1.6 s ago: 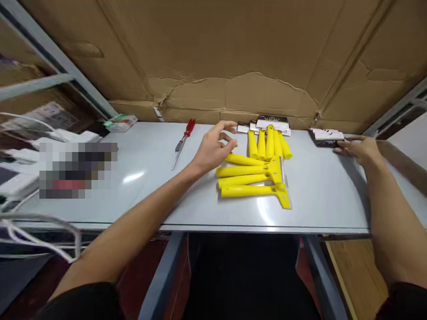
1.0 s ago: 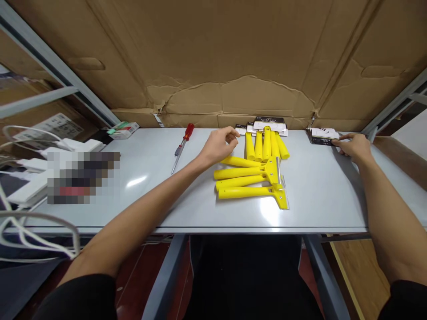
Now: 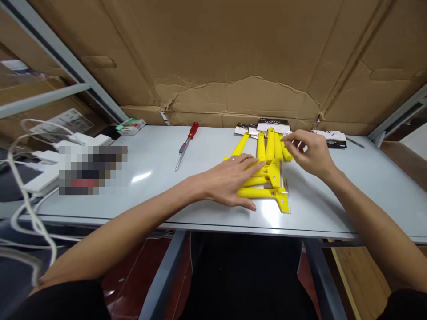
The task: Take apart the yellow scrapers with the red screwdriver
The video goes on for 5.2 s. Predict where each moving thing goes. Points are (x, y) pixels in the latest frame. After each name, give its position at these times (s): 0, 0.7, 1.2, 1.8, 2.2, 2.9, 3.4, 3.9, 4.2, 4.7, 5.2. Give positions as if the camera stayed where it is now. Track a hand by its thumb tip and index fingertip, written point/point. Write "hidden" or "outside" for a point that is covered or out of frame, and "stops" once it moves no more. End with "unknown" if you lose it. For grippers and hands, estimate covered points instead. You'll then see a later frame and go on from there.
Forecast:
bunch of yellow scrapers: (259, 180) (230, 180) (207, 136) (218, 144) (215, 144) (218, 139) (216, 140) (217, 139) (216, 139) (220, 141) (210, 153)
yellow scraper: (270, 144) (270, 144) (270, 144) (270, 144) (270, 144) (270, 144) (270, 144) (270, 144) (270, 144) (271, 146) (272, 131)
yellow scraper: (241, 145) (241, 152) (253, 153) stops
black and white packaging card: (274, 125) (274, 125) (274, 125) (274, 125) (274, 125) (274, 125) (274, 125) (274, 125) (274, 125) (273, 126) (265, 104)
left hand: (257, 204)/(267, 167) (214, 192)/(219, 174) (217, 138)/(210, 131) (226, 134)/(216, 130) (213, 130)/(207, 131) (219, 142)/(215, 137) (216, 161)/(219, 135) (212, 159)/(218, 136) (216, 160)/(220, 136) (220, 160)/(221, 133) (213, 126)/(215, 116)
right hand: (287, 142)/(281, 143) (253, 148)/(235, 150) (260, 154)/(244, 152) (257, 158)/(245, 160) (228, 157)/(225, 152) (219, 150)/(217, 150) (228, 154)/(221, 149) (226, 154)/(219, 147) (225, 153)/(221, 147) (269, 142)/(273, 134) (276, 130)/(288, 105)

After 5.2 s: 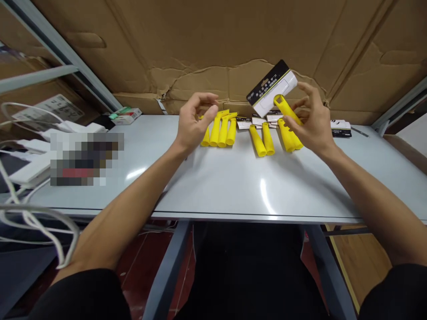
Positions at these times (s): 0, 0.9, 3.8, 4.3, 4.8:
yellow scraper: (286, 108) (244, 146) (201, 108) (200, 126) (190, 131)
black and white packaging card: (272, 87) (253, 159) (341, 136) (344, 140) (344, 140)
left hand: (218, 108)/(218, 100) (258, 157)/(250, 127) (178, 103)/(178, 100) (204, 104)/(202, 99) (201, 107)/(197, 107)
right hand: (284, 115)/(296, 87) (262, 157)/(251, 130) (346, 119)/(348, 113) (350, 120)/(351, 113) (337, 108)/(329, 103)

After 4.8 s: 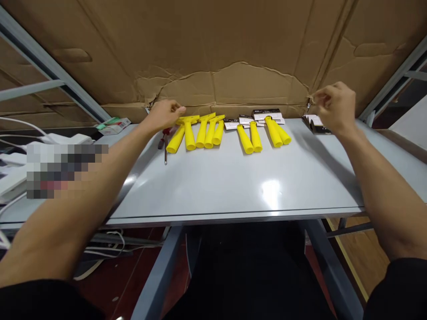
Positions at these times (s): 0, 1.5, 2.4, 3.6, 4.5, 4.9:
yellow scraper: (244, 139) (264, 115) (258, 130) (236, 161) (236, 162) (242, 139)
yellow scraper: (256, 137) (264, 98) (255, 115) (222, 132) (219, 126) (220, 127)
black and white packaging card: (251, 119) (225, 92) (224, 115) (242, 147) (259, 145) (255, 150)
black and white packaging card: (236, 124) (235, 127) (227, 137) (211, 165) (212, 164) (217, 140)
left hand: (188, 112)/(184, 112) (207, 114)/(207, 108) (216, 127)/(212, 111) (229, 133)/(217, 134) (197, 126)/(193, 117) (204, 117)/(202, 115)
right hand: (320, 101)/(312, 97) (280, 107)/(274, 91) (264, 127)/(257, 108) (247, 169)/(230, 125) (252, 166)/(244, 138) (251, 146)/(242, 135)

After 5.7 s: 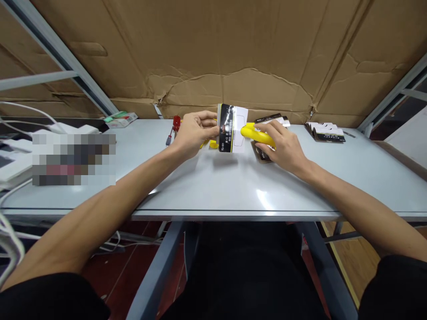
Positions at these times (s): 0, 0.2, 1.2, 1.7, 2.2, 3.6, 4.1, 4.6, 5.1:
yellow scraper: (252, 133) (253, 144) (209, 106) (226, 126) (212, 112) (195, 127) (198, 129) (201, 131) (201, 131)
yellow scraper: (228, 128) (228, 128) (228, 128) (228, 128) (217, 122) (217, 128) stops
black and white packaging card: (262, 152) (262, 152) (262, 152) (262, 152) (262, 152) (262, 152) (258, 151) (254, 149) (302, 106)
black and white packaging card: (232, 129) (239, 140) (275, 131) (262, 149) (262, 149) (262, 149) (261, 150) (260, 150) (308, 100)
left hand: (231, 133)/(224, 122) (237, 140)/(228, 130) (191, 103)/(182, 102) (207, 116)/(200, 116) unknown
right hand: (258, 144)/(253, 126) (247, 168)/(244, 121) (280, 157)/(273, 120) (254, 134)/(253, 115) (234, 129)/(232, 117) (214, 123)/(217, 122) (199, 127)/(206, 125) (273, 167)/(263, 140) (310, 116)/(317, 90)

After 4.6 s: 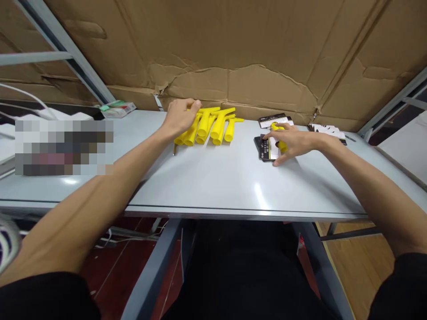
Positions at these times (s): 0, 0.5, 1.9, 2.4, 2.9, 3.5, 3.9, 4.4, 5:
yellow scraper: (280, 140) (280, 140) (280, 140) (280, 140) (280, 140) (277, 127) (269, 141) (274, 140) (270, 148)
yellow scraper: (292, 138) (292, 138) (292, 138) (292, 138) (292, 138) (270, 113) (270, 139) (274, 136) (269, 146)
black and white packaging card: (261, 148) (317, 106) (331, 139) (327, 141) stops
black and white packaging card: (270, 148) (333, 100) (338, 137) (337, 145) stops
black and white packaging card: (274, 121) (274, 121) (274, 121) (274, 121) (274, 121) (260, 119) (253, 137) (255, 131) (252, 145)
black and white packaging card: (287, 123) (287, 123) (287, 123) (287, 123) (287, 123) (271, 103) (254, 121) (247, 134) (249, 129)
left hand: (201, 102)/(204, 110) (201, 103)/(205, 110) (212, 116)/(212, 121) (219, 114)/(212, 120) (219, 111)/(211, 114) (235, 115)/(234, 108) (246, 128)/(244, 127) (238, 135)/(235, 118) (247, 137)/(241, 130)
right hand: (276, 166)/(266, 139) (318, 117)/(325, 92) (331, 134)/(342, 126) unknown

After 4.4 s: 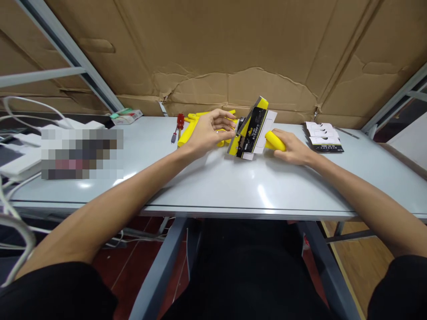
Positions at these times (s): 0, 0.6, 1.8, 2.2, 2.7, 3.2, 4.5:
yellow scraper: (270, 140) (265, 148) (258, 140) (258, 142) (247, 134) (247, 143) (244, 130)
yellow scraper: (272, 136) (267, 146) (272, 154) (272, 154) (277, 144) (252, 140) (243, 133)
black and white packaging card: (254, 132) (251, 146) (252, 144) (251, 143) (268, 135) (263, 150) (315, 141)
black and white packaging card: (246, 135) (247, 130) (250, 134) (250, 134) (264, 124) (259, 131) (244, 129)
left hand: (237, 136)/(233, 121) (245, 138)/(239, 132) (243, 138)/(239, 138) (242, 139)/(238, 136) (234, 123)/(223, 120) (233, 126)/(225, 121) (219, 110)/(214, 113)
right hand: (273, 153)/(272, 146) (273, 159)/(263, 143) (268, 150)/(261, 132) (269, 149)/(259, 141) (284, 139)/(290, 139) (274, 160)/(265, 151) (309, 124)/(299, 131)

